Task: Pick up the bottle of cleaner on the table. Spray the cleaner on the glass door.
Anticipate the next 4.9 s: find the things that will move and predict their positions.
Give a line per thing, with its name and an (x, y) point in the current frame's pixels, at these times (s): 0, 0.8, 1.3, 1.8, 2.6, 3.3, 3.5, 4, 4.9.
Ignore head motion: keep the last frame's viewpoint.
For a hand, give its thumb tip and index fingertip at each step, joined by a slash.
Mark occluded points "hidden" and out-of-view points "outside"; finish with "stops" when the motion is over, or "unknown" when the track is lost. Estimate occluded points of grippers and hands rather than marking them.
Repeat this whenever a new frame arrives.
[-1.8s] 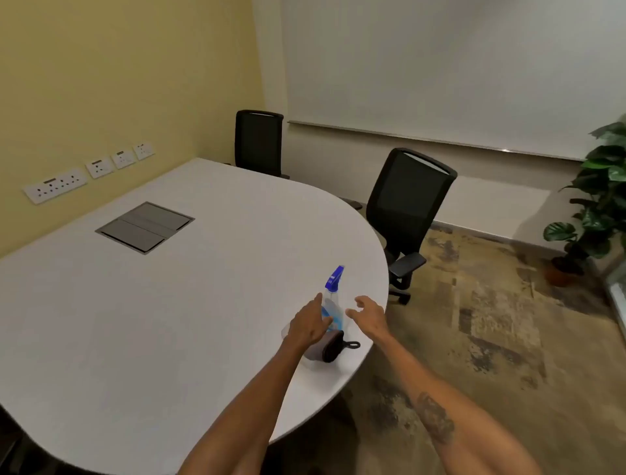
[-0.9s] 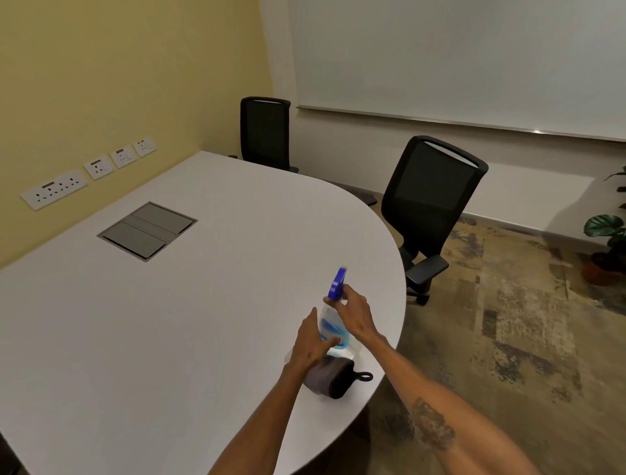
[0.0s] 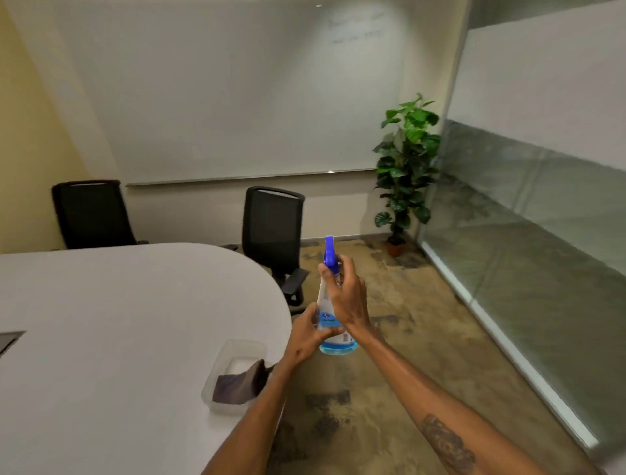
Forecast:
blue spray cleaner bottle: (334, 304) outside hidden hidden hidden hidden hidden hidden hidden
left hand: (343, 326)/(328, 317) outside unknown
right hand: (322, 266)/(330, 261) outside unknown

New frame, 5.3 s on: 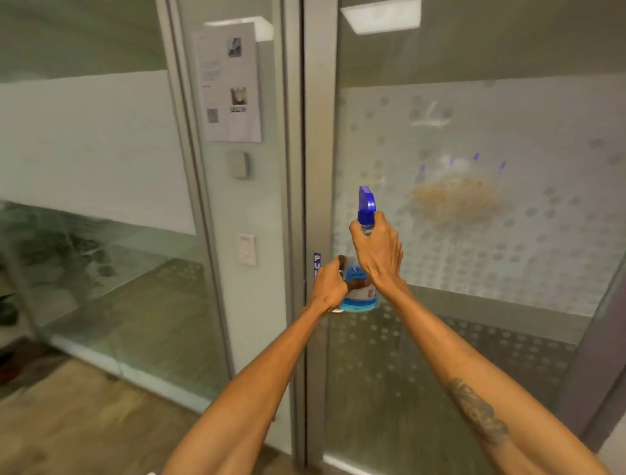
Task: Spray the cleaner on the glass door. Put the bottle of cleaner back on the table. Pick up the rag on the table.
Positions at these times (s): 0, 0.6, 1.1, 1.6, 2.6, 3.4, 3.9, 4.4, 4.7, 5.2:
blue spray cleaner bottle: (360, 261) (74, 357) hidden hidden hidden hidden hidden hidden hidden hidden
left hand: (362, 280)/(348, 270) (119, 361)/(96, 350) outside unknown
right hand: (352, 225)/(360, 226) (65, 302)/(80, 306) outside unknown

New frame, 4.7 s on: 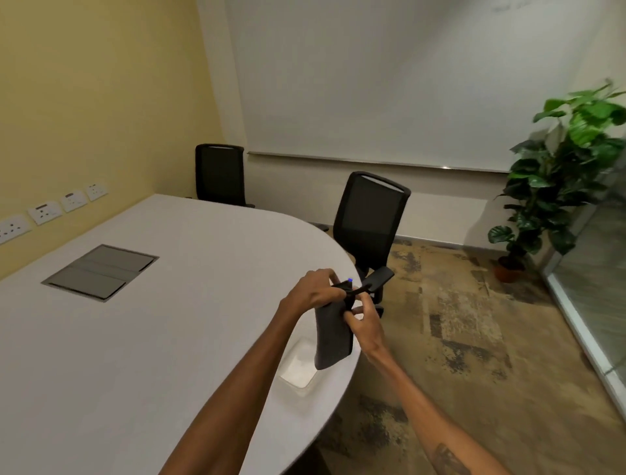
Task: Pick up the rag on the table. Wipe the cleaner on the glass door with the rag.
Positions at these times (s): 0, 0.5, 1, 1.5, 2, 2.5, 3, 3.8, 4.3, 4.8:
gray rag with black trim: (334, 328) (550, 388) outside hidden hidden hidden hidden hidden hidden hidden
left hand: (341, 293)/(337, 284) (577, 367)/(578, 356) outside unknown
right hand: (344, 311)/(346, 296) (580, 396)/(552, 398) outside unknown

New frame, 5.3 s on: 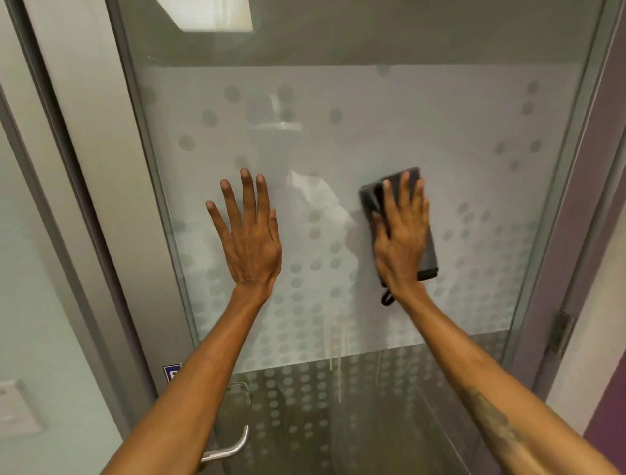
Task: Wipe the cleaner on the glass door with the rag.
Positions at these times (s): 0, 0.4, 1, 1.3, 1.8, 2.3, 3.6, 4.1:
gray rag with black trim: (399, 227) (382, 299) (371, 257) (387, 320) (390, 262) (339, 346) (471, 300) (349, 341)
left hand: (266, 209)/(249, 179) (266, 212)/(247, 183) (266, 212)/(247, 183) (266, 212)/(248, 184) (271, 216)/(253, 187) (273, 219)/(249, 196) (277, 225)/(254, 204) (278, 226)/(254, 204)
right hand: (371, 213)/(383, 185) (366, 304)/(355, 284) (354, 264)/(337, 242) (373, 321)/(351, 313) (372, 260)/(363, 238) (320, 362)/(298, 346) (464, 305)/(476, 273) (322, 345)/(335, 312)

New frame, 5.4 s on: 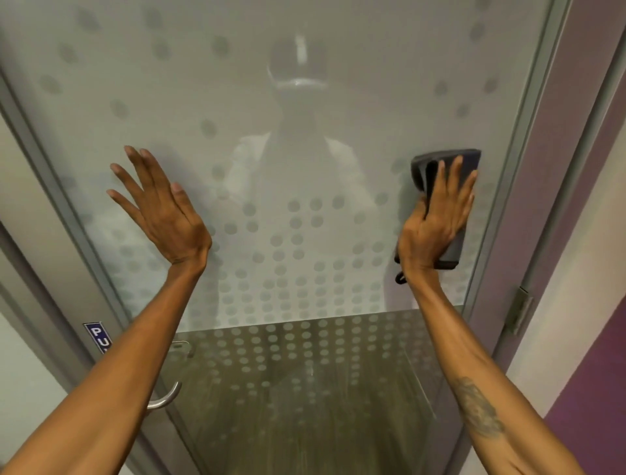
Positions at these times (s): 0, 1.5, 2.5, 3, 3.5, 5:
gray rag with black trim: (439, 209) (322, 178) (233, 70) (217, 166) (205, 246) (133, 372)
left hand: (167, 183)/(134, 156) (175, 182)/(141, 151) (178, 183)/(148, 151) (161, 195)/(135, 160) (144, 243)/(137, 212) (127, 324)/(149, 323)
right hand: (421, 193)/(436, 160) (294, 180)/(295, 142) (210, 67)/(177, 3) (216, 175)/(164, 139) (212, 249)/(169, 202) (132, 298)/(145, 321)

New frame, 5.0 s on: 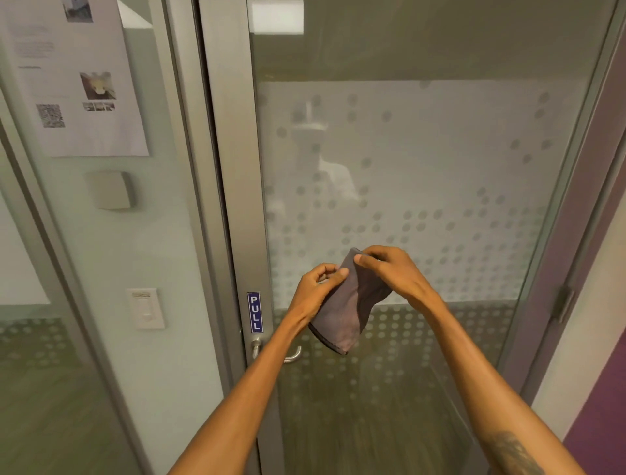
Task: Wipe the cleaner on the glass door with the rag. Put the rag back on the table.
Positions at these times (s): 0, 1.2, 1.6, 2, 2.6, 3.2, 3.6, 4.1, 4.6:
gray rag with black trim: (348, 302) (285, 349) outside hidden hidden hidden hidden hidden hidden
left hand: (343, 273)/(343, 278) (222, 367)/(223, 382) outside unknown
right hand: (358, 255)/(361, 270) (319, 302)/(317, 319) (78, 469)/outside unknown

